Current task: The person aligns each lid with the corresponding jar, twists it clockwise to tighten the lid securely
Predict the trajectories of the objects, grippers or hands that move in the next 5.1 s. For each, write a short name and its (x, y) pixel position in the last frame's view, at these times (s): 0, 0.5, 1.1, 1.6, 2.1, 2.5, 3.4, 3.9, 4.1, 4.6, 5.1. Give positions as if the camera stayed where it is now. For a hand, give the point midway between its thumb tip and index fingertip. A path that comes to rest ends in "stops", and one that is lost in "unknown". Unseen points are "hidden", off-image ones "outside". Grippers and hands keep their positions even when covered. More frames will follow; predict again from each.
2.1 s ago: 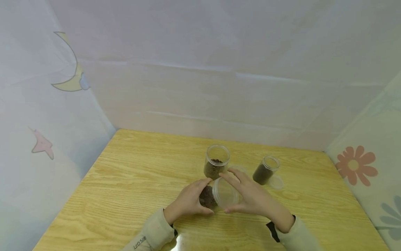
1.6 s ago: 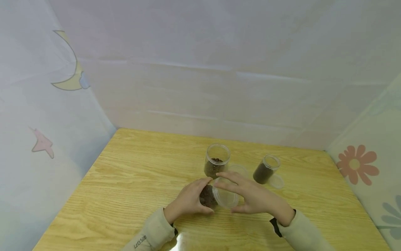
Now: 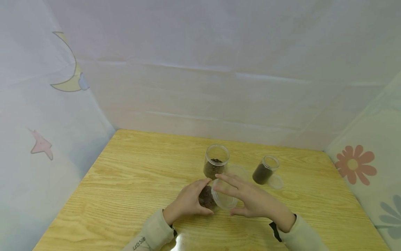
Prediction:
right hand: (226, 202) (225, 201) (223, 197) (223, 196) (224, 202) (224, 204) (223, 198) (222, 194) (221, 192) (222, 193) (223, 202)

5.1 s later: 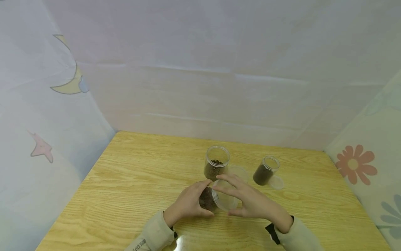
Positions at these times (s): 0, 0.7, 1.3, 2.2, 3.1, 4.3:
right hand: (224, 203) (222, 197) (222, 194) (223, 188) (226, 196) (222, 199)

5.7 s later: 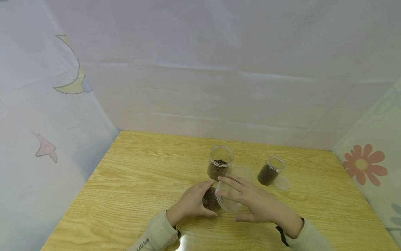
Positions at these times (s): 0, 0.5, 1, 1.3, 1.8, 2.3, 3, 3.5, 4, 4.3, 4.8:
clear jar of coffee beans: (217, 198) (216, 197) (216, 197) (216, 197) (216, 197) (215, 197) (214, 195) (208, 193) (196, 181) (186, 170) (176, 160)
clear round plastic lid: (229, 195) (229, 195) (228, 195) (228, 195) (228, 195) (226, 195) (216, 189) (210, 187) (196, 175) (186, 163) (175, 154)
left hand: (220, 199) (219, 199) (220, 199) (220, 199) (220, 198) (220, 200) (218, 196) (213, 194) (201, 183) (190, 172) (181, 162)
right hand: (230, 208) (229, 204) (227, 204) (228, 202) (225, 201) (224, 202) (239, 190) (243, 195) (244, 199) (244, 200) (246, 201)

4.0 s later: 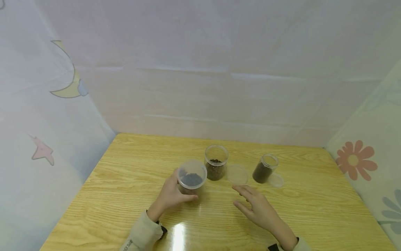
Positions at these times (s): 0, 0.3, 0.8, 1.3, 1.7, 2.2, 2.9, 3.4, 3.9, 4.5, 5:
clear jar of coffee beans: (191, 180) (181, 169) (172, 160) (171, 156) (173, 155) (174, 157) (174, 158) stops
clear round plastic lid: (192, 174) (181, 163) (171, 154) (170, 149) (171, 148) (174, 150) (173, 151) stops
left hand: (196, 182) (186, 171) (177, 162) (175, 158) (176, 158) (177, 160) (177, 160) (175, 161) (167, 169) (173, 185) (186, 187)

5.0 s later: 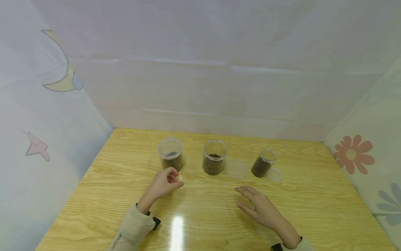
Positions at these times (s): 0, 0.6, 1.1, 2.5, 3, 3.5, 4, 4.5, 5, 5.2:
left hand: (185, 182) (201, 170) (209, 161) (218, 158) (218, 158) (218, 158) (218, 158) (216, 158) (215, 162) (215, 164)

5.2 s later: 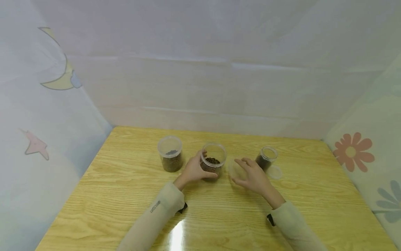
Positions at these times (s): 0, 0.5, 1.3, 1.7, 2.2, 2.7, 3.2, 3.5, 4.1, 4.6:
clear jar of coffee beans: (213, 161) (212, 168) (211, 179) (210, 183) (211, 188) (211, 192) (212, 193) (213, 193) (215, 194) (217, 193)
clear round plastic lid: (238, 172) (241, 179) (245, 188) (245, 192) (246, 197) (247, 197) (248, 196) (248, 196) (247, 194) (243, 193)
left hand: (215, 162) (216, 169) (214, 181) (214, 186) unknown
right hand: (238, 170) (241, 177) (244, 187) (244, 191) (244, 196) (245, 197) (245, 197) (245, 196) (245, 193) (240, 193)

